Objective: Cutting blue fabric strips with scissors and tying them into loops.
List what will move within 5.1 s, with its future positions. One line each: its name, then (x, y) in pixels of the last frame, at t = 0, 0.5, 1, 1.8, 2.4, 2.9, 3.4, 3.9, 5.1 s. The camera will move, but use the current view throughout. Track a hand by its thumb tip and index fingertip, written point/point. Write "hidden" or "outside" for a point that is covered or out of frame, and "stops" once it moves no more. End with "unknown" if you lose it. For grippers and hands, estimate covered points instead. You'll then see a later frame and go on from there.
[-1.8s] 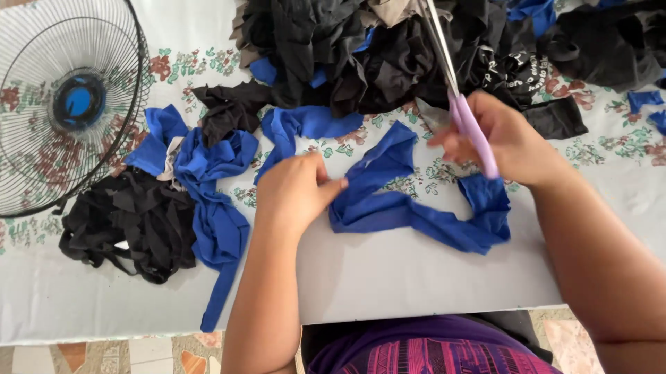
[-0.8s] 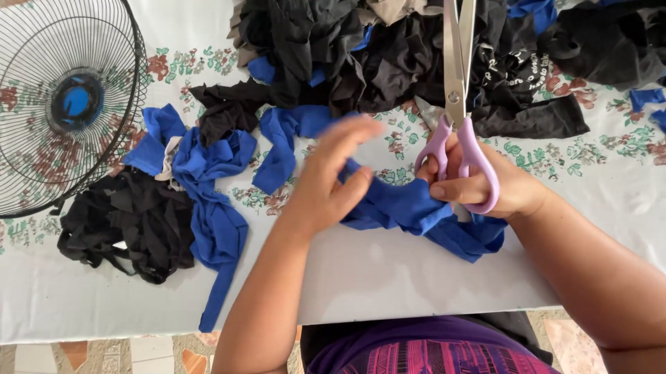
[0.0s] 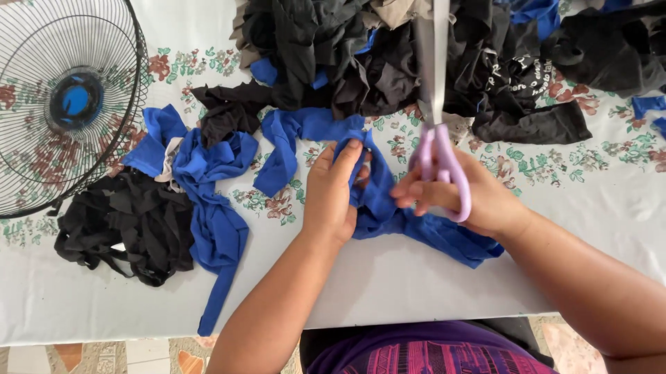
scissors with lilac handles: (435, 119) (419, 133) (489, 94) (477, 109) (442, 115) (498, 91) (483, 117) (494, 104) (494, 91)
long blue fabric strip: (398, 213) (402, 215) (409, 216) (412, 218) (407, 219) (403, 224) (410, 227) (411, 229) (403, 225)
left hand: (355, 140)/(359, 141) (371, 147)/(382, 160) (390, 162)/(402, 160) (411, 173)/(405, 160) (381, 159)/(391, 158) (393, 163)/(396, 149) (407, 177)/(405, 168) (417, 189)/(413, 181) (404, 199)/(377, 203)
right hand: (416, 191)/(413, 171) (402, 201)/(412, 155) (438, 149)/(462, 119) (423, 175)/(453, 134) (425, 178)/(429, 135) (447, 150)/(456, 115) (437, 182)/(448, 152) (440, 165)/(448, 148) (441, 156)/(449, 144)

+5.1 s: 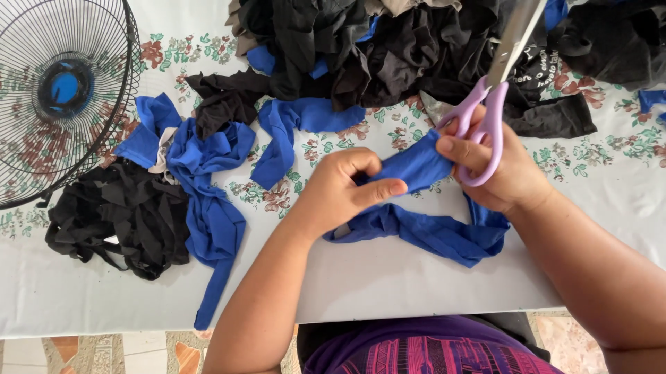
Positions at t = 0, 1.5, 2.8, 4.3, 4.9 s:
scissors with lilac handles: (496, 78) (381, 166) (383, 164) (393, 164) (408, 162)
long blue fabric strip: (401, 216) (366, 219) (365, 219) (371, 221) (371, 222)
left hand: (403, 189)/(375, 193) (287, 113)/(272, 87) (328, 127)/(299, 121) (316, 121)/(284, 106) (321, 124)/(291, 104)
right hand: (441, 146)/(449, 133) (392, 201)/(388, 208) (388, 208)/(401, 201) (405, 202)/(418, 200) (426, 199)/(439, 197)

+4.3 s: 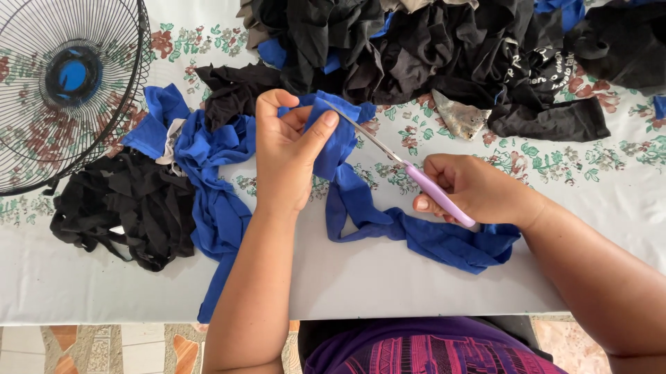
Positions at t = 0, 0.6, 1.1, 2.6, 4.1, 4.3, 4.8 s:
scissors with lilac handles: (403, 163) (418, 162) (432, 161) (436, 118) (403, 153) (401, 153) (403, 147)
left hand: (328, 116)/(296, 100) (334, 120)/(304, 98) (348, 131)/(320, 98) (374, 143)/(347, 96) (344, 123)/(310, 95) (342, 122)/(305, 94) (329, 114)/(303, 103)
right hand: (414, 202)/(427, 201) (435, 200)/(449, 198) (444, 202)/(468, 186) (436, 181)/(457, 179) (410, 193)/(437, 181) (408, 194)/(435, 179) (408, 190)/(440, 167)

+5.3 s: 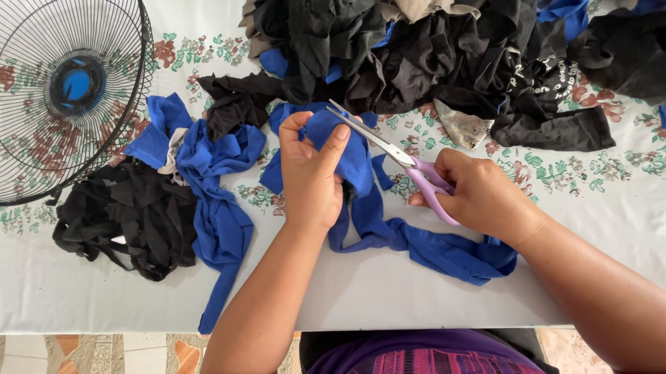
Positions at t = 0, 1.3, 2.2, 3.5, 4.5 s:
scissors with lilac handles: (406, 161) (474, 109) (494, 108) (463, 118) (467, 122)
long blue fabric strip: (385, 231) (409, 238) stops
left hand: (341, 131)/(313, 115) (414, 180)/(395, 137) (416, 175)/(408, 167) (416, 190)/(425, 158) (409, 174)/(406, 171)
right hand: (411, 198)/(443, 181) (436, 172)/(445, 141) (442, 171)/(456, 146) (438, 185)/(445, 154) (425, 181)/(445, 155)

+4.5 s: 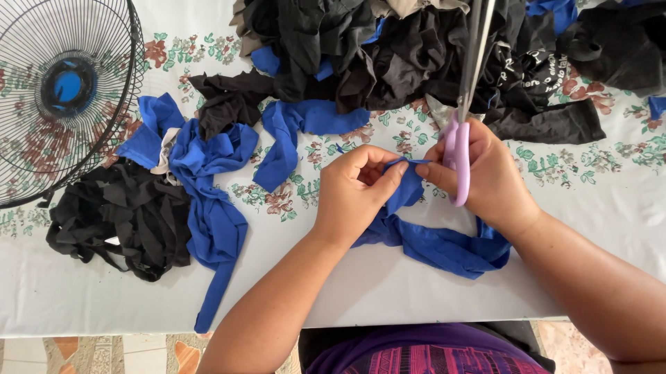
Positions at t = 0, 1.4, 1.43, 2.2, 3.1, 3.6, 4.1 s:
scissors with lilac handles: (462, 114) (460, 113) (460, 114) (432, 119) (427, 144) stops
left hand: (405, 168)/(401, 165) (410, 167)/(421, 145) (411, 169)/(425, 147) (396, 155)/(401, 145) (376, 143)/(373, 133) (381, 146)/(378, 139) (379, 148)/(377, 136)
right hand: (421, 175)/(441, 148) (426, 171)/(446, 149) (426, 171)/(446, 150) (434, 175)/(445, 151) (448, 175)/(476, 148) (452, 173)/(479, 148) (462, 167)/(481, 138)

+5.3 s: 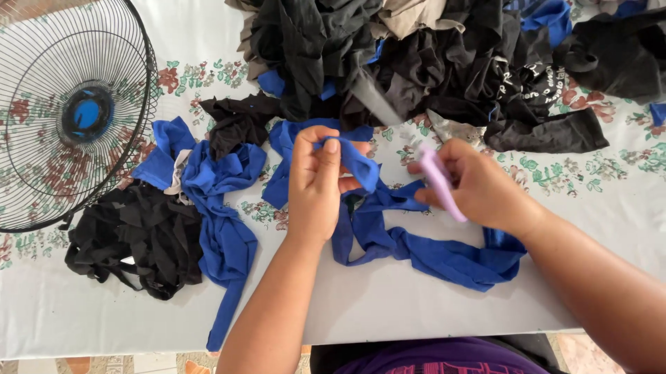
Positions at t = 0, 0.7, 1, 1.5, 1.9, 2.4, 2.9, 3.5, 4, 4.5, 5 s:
scissors with lilac handles: (416, 145) (536, 72) (530, 83) (494, 116) (470, 125) (497, 128) (499, 125) (481, 130) (486, 123) stops
long blue fabric strip: (401, 242) (406, 237) (413, 232) (421, 243) (422, 243) (422, 242) (424, 245) (421, 242) (423, 243) stops
left hand: (335, 143)/(340, 137) (341, 145)/(336, 139) (402, 175)/(401, 179) (427, 206)/(408, 198) (424, 195)/(435, 176) (410, 176)/(402, 181) (426, 189)/(427, 180) (415, 180)/(413, 177) (436, 198)/(420, 148) (426, 193)/(409, 161) (424, 189)/(409, 186)
right hand: (421, 188)/(434, 169) (487, 128)/(517, 109) (475, 167)/(482, 136) (456, 192)/(455, 162) (436, 197)/(435, 161) (444, 187)/(464, 175) (439, 184)/(454, 162) (435, 185)/(454, 150) (436, 185)/(449, 165) (435, 190)/(446, 169) (433, 189)/(446, 174)

